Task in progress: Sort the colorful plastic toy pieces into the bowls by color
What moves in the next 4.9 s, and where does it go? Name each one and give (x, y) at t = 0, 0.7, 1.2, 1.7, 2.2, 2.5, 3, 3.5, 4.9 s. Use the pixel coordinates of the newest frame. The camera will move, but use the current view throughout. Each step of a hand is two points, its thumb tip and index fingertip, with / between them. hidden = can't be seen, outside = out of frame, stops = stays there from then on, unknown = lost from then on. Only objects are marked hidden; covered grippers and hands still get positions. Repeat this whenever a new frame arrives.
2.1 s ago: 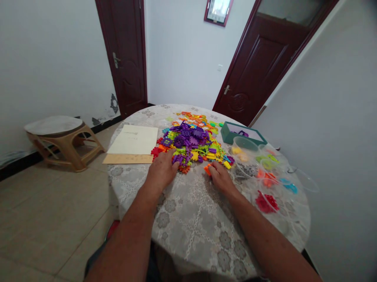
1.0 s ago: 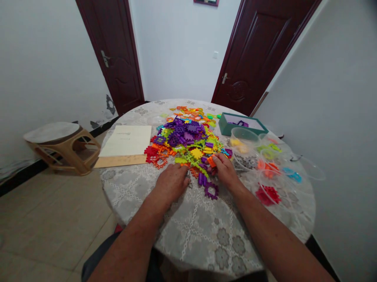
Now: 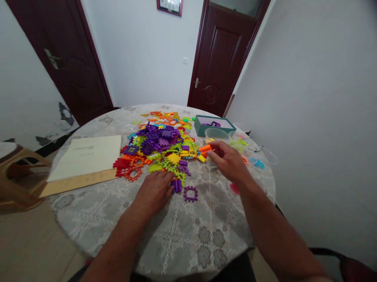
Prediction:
orange ridged tube piece: (206, 149) (224, 156) (237, 160) (237, 160) (237, 160) (237, 160) (237, 160) (237, 160) hidden
purple square frame piece: (190, 193) (190, 193) (190, 194) (183, 183) (186, 179) (187, 176) (189, 173) (188, 186) (213, 147)
purple ridged tube piece: (177, 186) (177, 186) (177, 189) (170, 181) (154, 173) (155, 176) (161, 176) (172, 183) (207, 140)
small purple tube piece: (183, 164) (183, 164) (183, 164) (183, 164) (184, 165) (186, 165) (183, 163) (180, 186) (206, 144)
left hand: (171, 186)/(176, 178) (165, 184)/(169, 178) (175, 193)/(178, 185) (170, 183)/(175, 177) (158, 173)/(158, 168) (158, 173)/(158, 168) (164, 174)/(164, 166) (174, 183)/(179, 176) (169, 166)/(168, 159)
right hand: (208, 153)/(206, 148) (228, 163)/(224, 159) (193, 197)/(194, 193) (177, 186)/(178, 182) (182, 168)/(182, 161) (187, 168)/(187, 165) (184, 168)/(184, 166) (181, 180)/(172, 179) (204, 140)/(203, 138)

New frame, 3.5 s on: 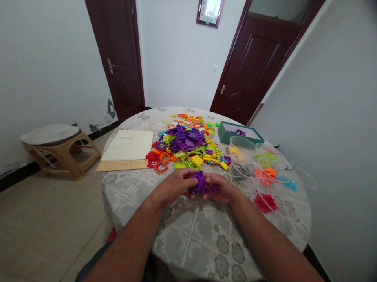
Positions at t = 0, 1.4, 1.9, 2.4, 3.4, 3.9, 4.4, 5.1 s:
purple square frame piece: (211, 188) (241, 154) hidden hidden hidden hidden hidden hidden
purple ridged tube piece: (199, 182) (236, 147) hidden hidden hidden hidden hidden hidden
small purple tube piece: (203, 186) (233, 150) hidden hidden hidden hidden hidden hidden
yellow gear piece: (197, 161) (197, 161) (197, 161) (197, 161) (194, 161) (195, 170) (197, 169) (193, 171)
left hand: (200, 182)/(205, 177) (197, 165)/(195, 158) (187, 160)/(184, 158) (185, 159)/(184, 158) (176, 174)/(179, 165) (176, 180)/(177, 175) (179, 174)/(180, 171) (187, 179)/(191, 175)
right hand: (206, 181)/(196, 178) (233, 145)/(231, 144) unknown

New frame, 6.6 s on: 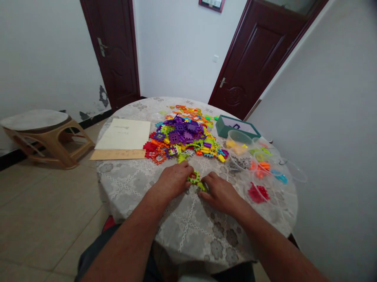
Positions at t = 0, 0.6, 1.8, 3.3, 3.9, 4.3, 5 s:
lime green triangle piece: (201, 186) (211, 161) (213, 161) (206, 167) (207, 165) (213, 162) (275, 144)
lime green square frame piece: (194, 179) (194, 179) (210, 163) (203, 168) (205, 165) (209, 161) (274, 143)
lime green toothed piece: (186, 162) (193, 161) (196, 166) (190, 163) (202, 163) (209, 160) (274, 143)
left hand: (187, 183)/(190, 177) (188, 163)/(188, 166) (193, 164)/(191, 170) (190, 158)/(185, 162) (198, 159)/(196, 164) (202, 161)/(202, 159) (191, 157)/(185, 155)
right hand: (201, 193)/(203, 187) (207, 166)/(210, 170) (215, 160)/(212, 161) (210, 167)/(205, 163) (212, 167)/(208, 163) (217, 164)/(215, 159) (272, 142)/(276, 141)

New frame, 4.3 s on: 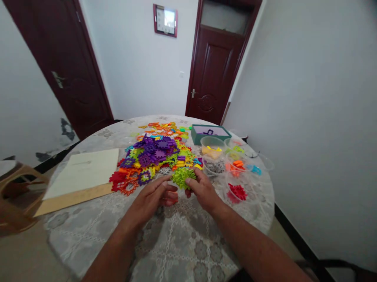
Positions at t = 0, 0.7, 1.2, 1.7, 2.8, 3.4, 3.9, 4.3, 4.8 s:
lime green triangle piece: (184, 178) (243, 142) (238, 150) (238, 150) hidden hidden hidden hidden hidden
lime green square frame piece: (182, 178) (242, 142) (238, 150) (238, 150) hidden hidden hidden hidden hidden
lime green toothed piece: (181, 177) (242, 142) (238, 150) (238, 150) hidden hidden hidden hidden hidden
orange square frame piece: (170, 199) (170, 199) (170, 199) (172, 199) (181, 189) (183, 190) (180, 186) (209, 177) (245, 180)
orange ridged tube piece: (155, 196) (155, 196) (155, 196) (158, 194) (163, 190) (165, 194) (161, 185) hidden hidden
orange toothed frame piece: hidden (160, 192) hidden hidden hidden hidden hidden hidden (168, 198)
left hand: (171, 181)/(174, 177) (160, 180)/(158, 177) (153, 214)/(162, 190) (154, 214)/(160, 193) (160, 194)/(161, 193) (164, 202)/(170, 187) (170, 195)/(172, 188) (168, 191)/(169, 189) (167, 191)/(165, 195)
right hand: (186, 180)/(186, 175) (240, 141)/(243, 139) (242, 140)/(241, 137) (179, 205)/(174, 192) (178, 197)/(176, 186) (185, 194)/(177, 183) (184, 189)/(177, 183) (212, 179)/(207, 172) (249, 180)/(246, 173)

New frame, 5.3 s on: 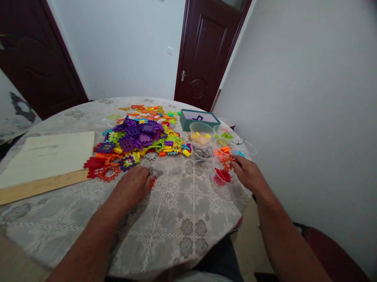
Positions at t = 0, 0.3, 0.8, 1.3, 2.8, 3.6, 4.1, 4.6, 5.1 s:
orange square frame piece: (227, 162) (227, 156) (221, 155) (221, 155) hidden hidden hidden hidden hidden
orange ridged tube piece: hidden hidden hidden (151, 185) (143, 180) (156, 177) (194, 151) (222, 151) (222, 151)
orange toothed frame piece: (153, 183) (152, 185) (152, 186) (152, 188) (153, 182) (164, 187) (196, 158) (222, 154) hidden
left hand: (151, 177)/(148, 183) (151, 179)/(148, 184) (151, 179)/(148, 184) (152, 183)/(151, 185) (144, 184)/(148, 178) (160, 182)/(165, 170) (150, 180)/(152, 173) (126, 169)/(127, 166) (86, 161)/(82, 153)
right hand: (233, 163)/(228, 157) (234, 156)/(231, 150) (235, 153)/(228, 147) (163, 180)/(158, 176) (154, 191)/(151, 177) (157, 178)/(156, 174) (195, 154)/(195, 148) (230, 139)/(228, 135) (163, 185)/(153, 186)

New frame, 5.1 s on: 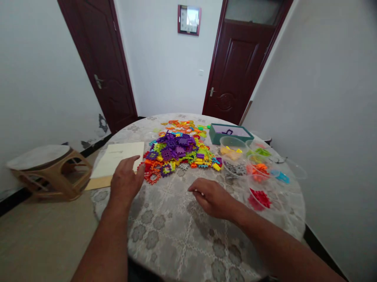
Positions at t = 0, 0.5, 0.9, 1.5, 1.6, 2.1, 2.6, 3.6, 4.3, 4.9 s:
dark purple square frame piece: (166, 169) (166, 169) (166, 169) (175, 173) (178, 173) (190, 191) (192, 193) (205, 184) (194, 185) (195, 185)
orange open square piece: (153, 177) (153, 177) (153, 177) (166, 182) (168, 186) (185, 214) (186, 198) stops
light purple gear piece: hidden hidden hidden (160, 166) (162, 169) (180, 174) stops
red gear piece: (145, 167) (145, 167) hidden hidden hidden hidden hidden hidden hidden (173, 198)
left hand: (144, 164)/(141, 157) (141, 165)/(141, 159) (153, 155)/(150, 152) (164, 166)/(157, 164) (167, 169)/(159, 167) (189, 189)/(186, 179) (187, 227)/(186, 188) (177, 192)/(178, 186) (184, 191)/(181, 178) (177, 181)/(176, 169)
right hand: (198, 194)/(190, 193) (187, 200)/(181, 202) (187, 200)/(181, 202) (187, 199)/(180, 201) (187, 197)/(181, 198) (198, 185)/(192, 186) (195, 197)/(192, 189) (206, 183)/(204, 182) (195, 184)/(198, 184) (196, 185)/(196, 184)

